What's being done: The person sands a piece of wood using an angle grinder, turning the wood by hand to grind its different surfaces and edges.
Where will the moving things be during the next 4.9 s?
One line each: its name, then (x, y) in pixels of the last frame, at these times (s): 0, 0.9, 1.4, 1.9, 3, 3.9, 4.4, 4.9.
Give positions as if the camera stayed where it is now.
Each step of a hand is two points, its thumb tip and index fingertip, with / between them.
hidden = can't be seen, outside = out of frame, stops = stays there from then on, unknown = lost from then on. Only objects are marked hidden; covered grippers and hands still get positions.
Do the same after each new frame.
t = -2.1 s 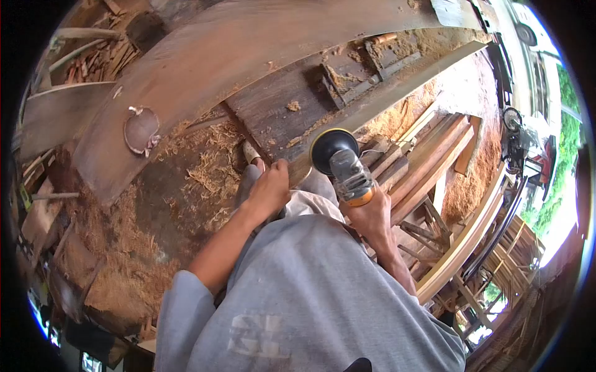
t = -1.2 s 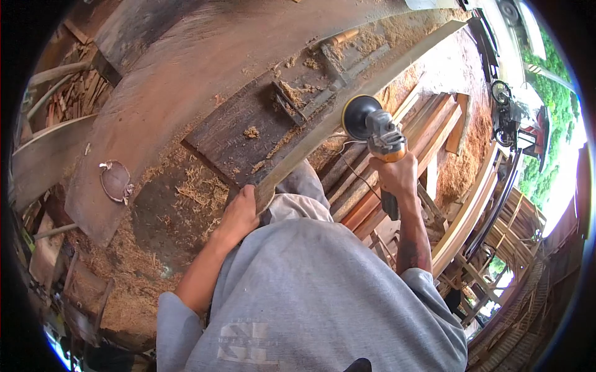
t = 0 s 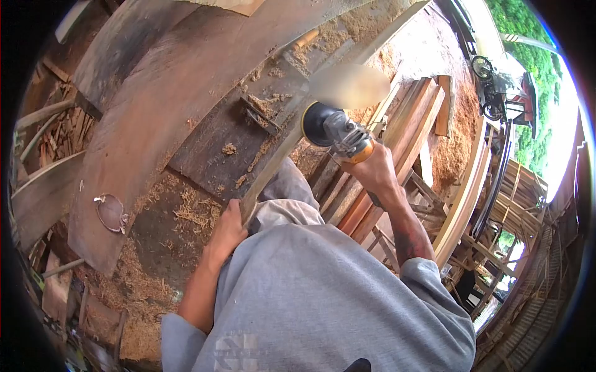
orange and gray angle grinder: (350, 142) (402, 73) (415, 52) (411, 51) (373, 89) (295, 185) (344, 130) (390, 71)
long shaped wood piece: (300, 123) (325, 98) (326, 91) (320, 95) (306, 112) (306, 107) (311, 91) (316, 93)
right hand: (345, 162)/(353, 151) (397, 88)/(402, 91) (412, 67)/(412, 65) (406, 64)/(409, 64) (372, 109)/(376, 101) (299, 206)/(312, 192) (344, 151)/(352, 137) (390, 89)/(396, 87)

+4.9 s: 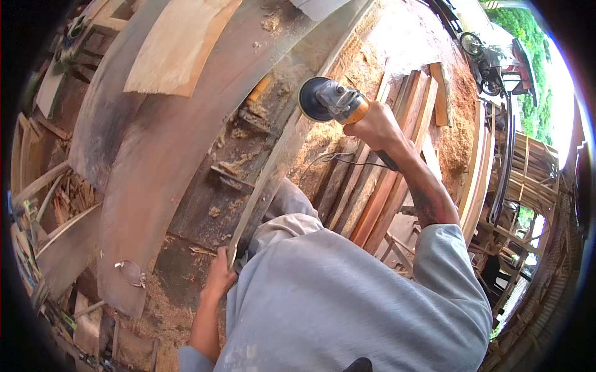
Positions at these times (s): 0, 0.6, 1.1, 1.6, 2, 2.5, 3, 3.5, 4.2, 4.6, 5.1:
orange and gray angle grinder: (348, 106) (382, 47) (403, 179) (386, 265) (385, 284) (394, 276) (390, 262) (315, 253) (337, 194) (352, 161) (367, 131)
long shaped wood piece: (287, 137) (295, 116) (303, 137) outside outside outside (296, 329) (278, 173) (308, 141) (303, 156) (309, 147)
left hand: (232, 263)/(228, 250) (231, 266)/(227, 252) (242, 289)/(229, 250) outside/(330, 369) outside outside (273, 362)/(274, 353) (239, 271)/(232, 259) (255, 278)/(246, 258) (259, 279)/(251, 258) (261, 281)/(254, 260)
right hand: (350, 129)/(359, 121) (379, 62)/(384, 65) (391, 193)/(394, 189) (370, 274)/(374, 268) (371, 289)/(375, 283) (376, 285)/(380, 278) (375, 273)/(380, 265) (306, 274)/(313, 258) (334, 217)/(341, 200) (348, 184)/(355, 171) (364, 154)/(371, 144)

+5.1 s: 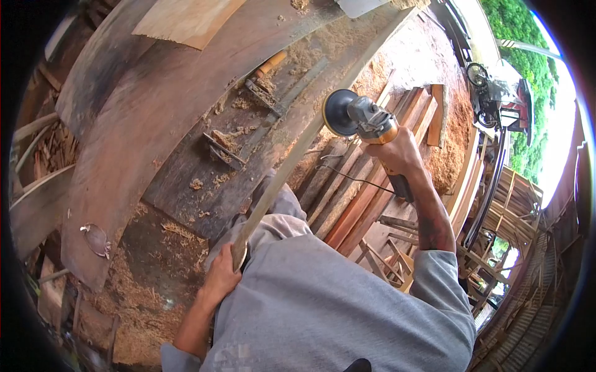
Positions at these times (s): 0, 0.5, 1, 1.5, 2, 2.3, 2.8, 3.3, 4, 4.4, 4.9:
orange and gray angle grinder: (376, 126) (393, 95) (382, 109) (326, 189) (335, 181) (359, 140) (385, 97) (413, 83) (345, 280) (346, 289) (347, 281)
long shaped wood piece: (309, 133) (311, 132) (308, 137) (313, 124) (312, 121) (299, 137) (311, 120) (325, 94) outside outside outside
left hand: (236, 269)/(231, 244) (235, 268)/(230, 243) (236, 268)/(231, 243) (234, 266)/(228, 240) (231, 264)/(228, 239) (231, 266)/(225, 238) (236, 268)/(231, 239) (235, 259)/(222, 232) outside outside outside
right hand: (370, 148)/(377, 140) (386, 115)/(390, 109) (376, 129)/(379, 122) (321, 208)/(327, 186) (334, 202)/(345, 182) (359, 161)/(365, 149) (382, 118)/(386, 113) (401, 96)/(401, 94) (334, 282)/(336, 279) (334, 291)/(336, 287) (335, 284)/(337, 279)

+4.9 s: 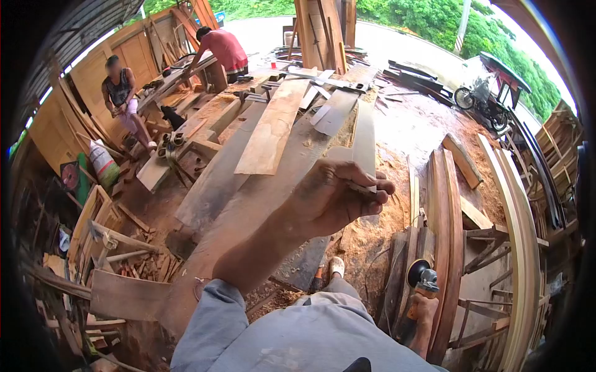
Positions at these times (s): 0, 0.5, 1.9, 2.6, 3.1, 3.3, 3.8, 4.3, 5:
orange and gray angle grinder: (426, 289) (427, 282) (419, 279) (421, 278) (411, 265) (397, 247) (350, 234) (358, 215) (364, 174)
long shaped wood piece: (363, 149) (356, 145) (355, 167) (351, 164) (328, 196) (326, 198) (336, 206) (345, 199) (346, 202)
left hand: (365, 176)/(386, 176) (359, 175)/(378, 177) (369, 222)/(380, 191) (347, 186)/(373, 189) (297, 259)/(295, 258) (302, 268)/(300, 263) (319, 280)/(313, 264) (330, 285)/(320, 266) (326, 283)/(319, 266)
right hand: (415, 296)/(417, 294) (416, 290)/(418, 287) (409, 289)/(414, 286) (412, 288)/(414, 286) (404, 280)/(407, 277) (393, 264)/(395, 260) (349, 247)/(354, 240) (360, 223)/(362, 218) (367, 184)/(370, 180)

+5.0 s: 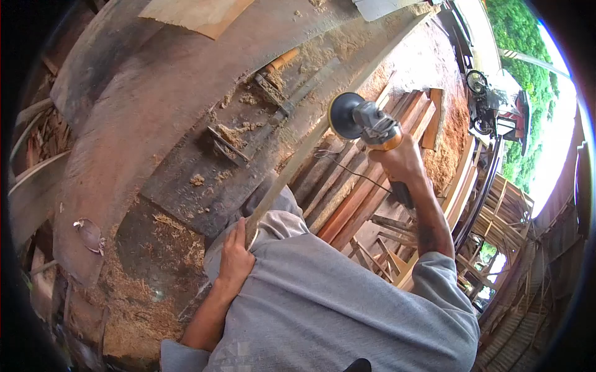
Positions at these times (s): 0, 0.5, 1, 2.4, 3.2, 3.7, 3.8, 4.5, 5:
orange and gray angle grinder: (379, 129) (409, 90) (377, 129) (308, 225) (357, 154) (386, 112) (389, 109) (393, 99) (373, 127)
long shaped wood piece: (319, 130) (323, 127) (315, 138) (303, 151) (306, 130) (306, 128) (306, 127) (313, 127) (301, 139)
right hand: (373, 152)/(379, 144) (399, 108)/(403, 105) (371, 152)/(377, 142) (305, 246)/(313, 227) (354, 178)/(362, 164) (384, 133)/(389, 129) (385, 128)/(390, 124) (390, 119)/(394, 115) (372, 150)/(376, 137)

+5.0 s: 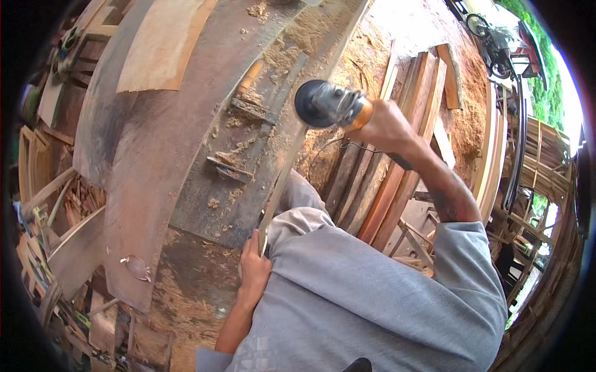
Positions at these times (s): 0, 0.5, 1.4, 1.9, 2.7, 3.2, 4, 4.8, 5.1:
orange and gray angle grinder: (348, 110) (303, 202) (375, 48) (379, 30) (373, 73) (390, 16) (401, 199) (396, 264) (404, 258)
long shaped wood piece: (297, 141) (303, 127) (308, 113) (310, 109) (309, 108) (319, 87) (343, 172) outside hidden
left hand: (262, 257)/(255, 231) (259, 257)/(254, 229) (260, 257)/(255, 232) (264, 263)/(260, 235) (262, 252)/(259, 238) (274, 253)/(265, 236) (292, 304)/(296, 278) outside outside
right hand: (354, 134)/(357, 119) (319, 221)/(322, 199) (384, 67)/(390, 66) (383, 47)/(388, 49) (386, 92)/(384, 83) (398, 28)/(397, 27) (389, 210)/(390, 208) (382, 268)/(384, 263) (391, 263)/(394, 258)

